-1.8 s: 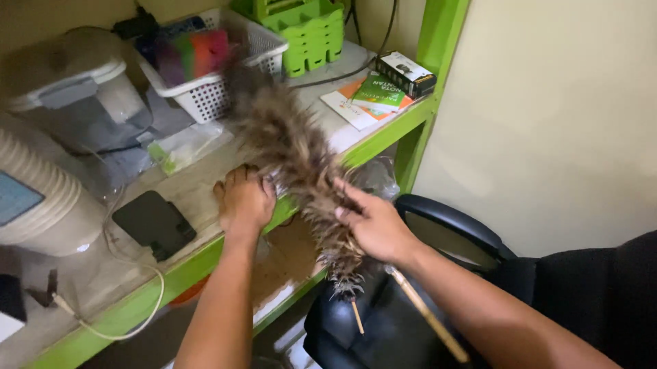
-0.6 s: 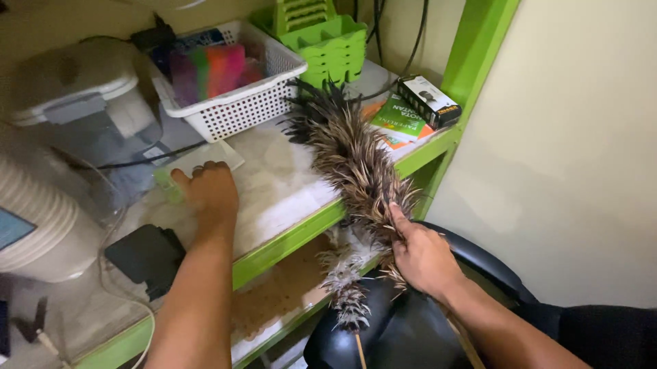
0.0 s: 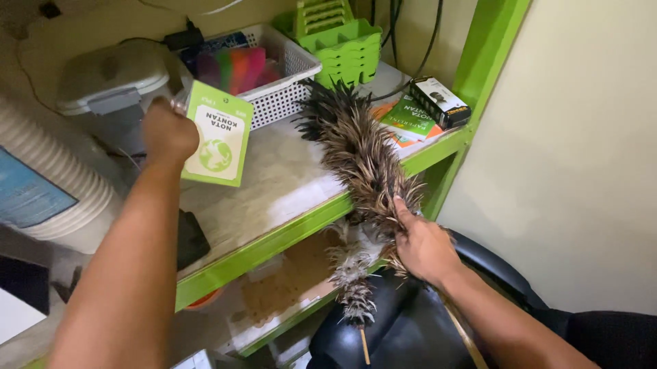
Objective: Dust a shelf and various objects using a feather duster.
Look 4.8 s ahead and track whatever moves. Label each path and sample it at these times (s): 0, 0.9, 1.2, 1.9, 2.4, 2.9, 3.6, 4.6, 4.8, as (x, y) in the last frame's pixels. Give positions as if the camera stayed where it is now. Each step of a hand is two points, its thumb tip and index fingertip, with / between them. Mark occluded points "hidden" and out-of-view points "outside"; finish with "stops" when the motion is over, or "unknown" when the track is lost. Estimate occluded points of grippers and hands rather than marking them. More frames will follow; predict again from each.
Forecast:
large brown feather duster: (372, 176) (302, 231) (331, 192) (300, 200) (312, 213) (302, 235) (354, 220) (404, 172) (365, 202)
light green packaged receipt pad: (218, 135) (230, 151) (234, 157) hidden hidden (214, 220) (179, 123) (216, 151) (267, 166)
left hand: (178, 117)/(176, 111) (221, 181)/(218, 178) (213, 151)/(193, 145) (226, 175)/(222, 150) (259, 220)/(268, 208) (250, 242)/(259, 235) (145, 187)/(154, 150) (199, 154)/(188, 139) (245, 163)/(227, 154)
right hand: (400, 236)/(398, 198) (349, 265)/(341, 226) (357, 251)/(357, 213) (344, 250)/(340, 208) (349, 232)/(348, 203) (337, 256)/(328, 217) (372, 255)/(365, 218) (412, 233)/(420, 199) (405, 245)/(406, 207)

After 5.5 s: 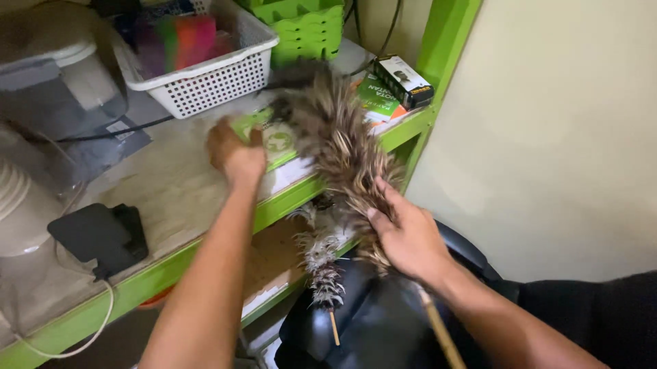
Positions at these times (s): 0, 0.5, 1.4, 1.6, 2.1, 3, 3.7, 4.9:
large brown feather duster: (354, 169) (363, 146) (461, 104) (436, 142) (489, 83) (396, 141) (445, 99) (344, 111)
light green packaged receipt pad: (269, 138) (276, 138) (296, 137) stops
small black and white box: (402, 81) (402, 81) hidden hidden hidden (334, 94) (362, 84) (287, 108)
left hand: (257, 133)/(220, 120) (294, 170)/(285, 154) (385, 138)/(373, 114) (388, 128)/(381, 113) (416, 106)/(404, 93) (343, 101)/(336, 84) (350, 126)/(362, 109) (290, 118)/(286, 96)
right hand: (368, 212)/(378, 177) (375, 194)/(380, 160) (469, 141)/(467, 115) (460, 161)/(455, 143) (515, 139)/(516, 100) (422, 180)/(425, 154) (456, 169)/(466, 137) (369, 160)/(374, 130)

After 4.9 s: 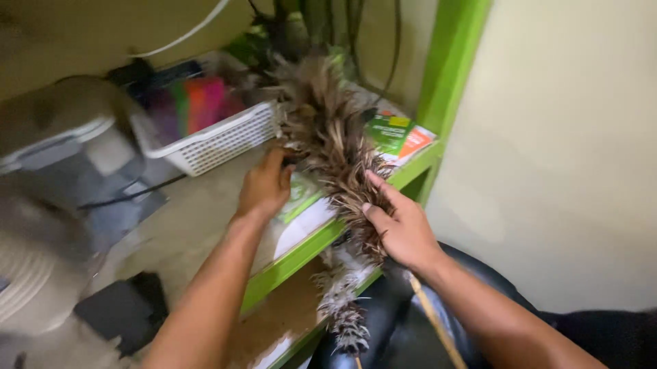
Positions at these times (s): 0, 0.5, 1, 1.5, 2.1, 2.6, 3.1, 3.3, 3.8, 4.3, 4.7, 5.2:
large brown feather duster: (344, 159) (405, 136) (411, 174) (425, 145) (325, 169) (399, 136) (385, 99) (362, 110) (383, 103) (384, 97) (362, 106) (371, 99)
small black and white box: (287, 156) (265, 168) (257, 175) (257, 175) (257, 175) (257, 175) (257, 175) (257, 175) (259, 174) (269, 166) (286, 164) (274, 130)
black cylindrical device: hidden (353, 139) (349, 129) (346, 122) (330, 123) (311, 124) (322, 157) (315, 157) (318, 145) (317, 135) (317, 150) hidden
left hand: (291, 167)/(286, 146) (282, 184)/(270, 169) (357, 132)/(351, 119) (345, 129)/(339, 125) (299, 160)/(295, 156) (301, 138)/(290, 130) (294, 163)/(301, 165) (293, 162)/(301, 167) (282, 169)/(245, 152) (267, 193)/(258, 159) (279, 196)/(279, 154) (293, 149)/(260, 123)
right hand: (373, 207)/(376, 175) (414, 193)/(423, 163) (434, 217)/(431, 190) (434, 190)/(437, 160) (375, 227)/(371, 183) (410, 186)/(419, 157) (369, 146)/(374, 142) (346, 130)/(349, 135) (360, 130)/(364, 128) (364, 116)/(366, 117) (342, 129)/(345, 134) (367, 118)/(370, 118)

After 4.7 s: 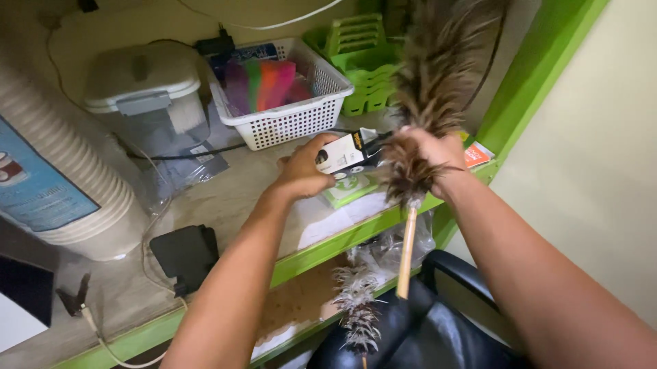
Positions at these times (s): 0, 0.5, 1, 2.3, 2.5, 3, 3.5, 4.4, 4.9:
large brown feather duster: (431, 108) (443, 102) (527, 123) (464, 128) (435, 149) (321, 175) (325, 155) (323, 156) (338, 160)
small black and white box: (344, 154) (338, 119) (415, 136) (460, 146) (465, 147) stops
left hand: (330, 184)/(336, 144) (352, 140)/(324, 110) (436, 132)/(406, 107) (429, 128)/(429, 127) (359, 159)/(350, 157) (291, 197)/(275, 178) (294, 213)/(283, 197) (284, 235)/(276, 232) (287, 237)/(277, 230)
right hand: (407, 128)/(407, 133) (436, 121)/(437, 121) (534, 165)/(541, 147) (484, 167)/(489, 119) (458, 172)/(457, 148) (362, 204)/(349, 159) (355, 190)/(360, 152) (346, 183)/(342, 166) (351, 221)/(357, 148)

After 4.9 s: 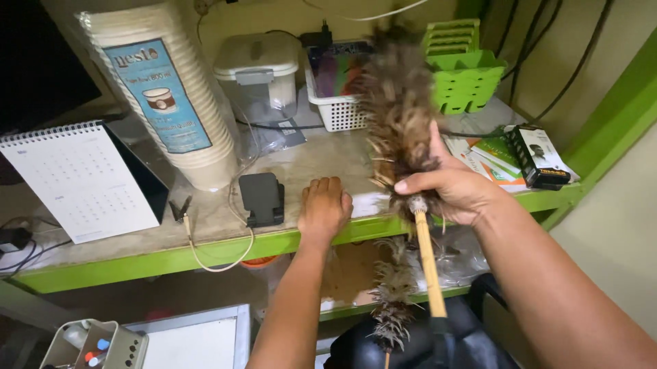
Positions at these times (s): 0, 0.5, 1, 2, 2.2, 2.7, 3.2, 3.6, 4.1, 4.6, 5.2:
large brown feather duster: (402, 128) (416, 110) (380, 97) (282, 46) (279, 57) (278, 53) (292, 48) (281, 53) (303, 45) (331, 63) (288, 53)
left hand: (345, 196)/(338, 189) (346, 197)/(339, 191) (335, 187)/(331, 185) (244, 132)/(240, 129) (245, 128)/(243, 122) (248, 125)/(246, 120) (255, 128)/(255, 120) (252, 126)/(255, 118) (249, 127)/(250, 120) (237, 125)/(237, 108) (203, 118)/(196, 100)
right hand: (403, 178)/(421, 123) (418, 166)/(432, 135) (386, 155)/(391, 137) (347, 98)/(339, 76) (338, 94)/(332, 81) (332, 95)/(330, 81) (328, 90)/(328, 77) (327, 92)/(318, 76) (333, 91)/(332, 75) (341, 114)/(348, 100) (329, 113)/(324, 88)

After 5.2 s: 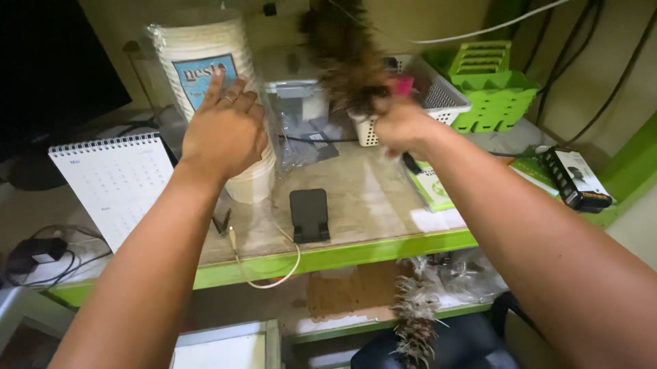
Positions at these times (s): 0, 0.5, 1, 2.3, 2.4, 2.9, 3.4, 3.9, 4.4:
large brown feather duster: (349, 67) (332, 57) (312, 74) (436, 99) (408, 94) (418, 119) (381, 185) (379, 212) (384, 229)
left hand: (261, 129)/(254, 110) (263, 123)/(257, 99) (262, 126)/(257, 98) (311, 167)/(299, 145) (310, 168)/(297, 149) (307, 190)/(293, 176) (309, 214)/(300, 180) (302, 226)/(305, 182) (296, 214)/(302, 192)
right hand: (388, 127)/(379, 102) (367, 114)/(365, 109) (371, 114)/(354, 100) (462, 168)/(451, 144) (453, 174)/(444, 149) (490, 222)/(480, 194) (475, 276)/(463, 247) (477, 298)/(465, 269) (470, 324)/(461, 292)

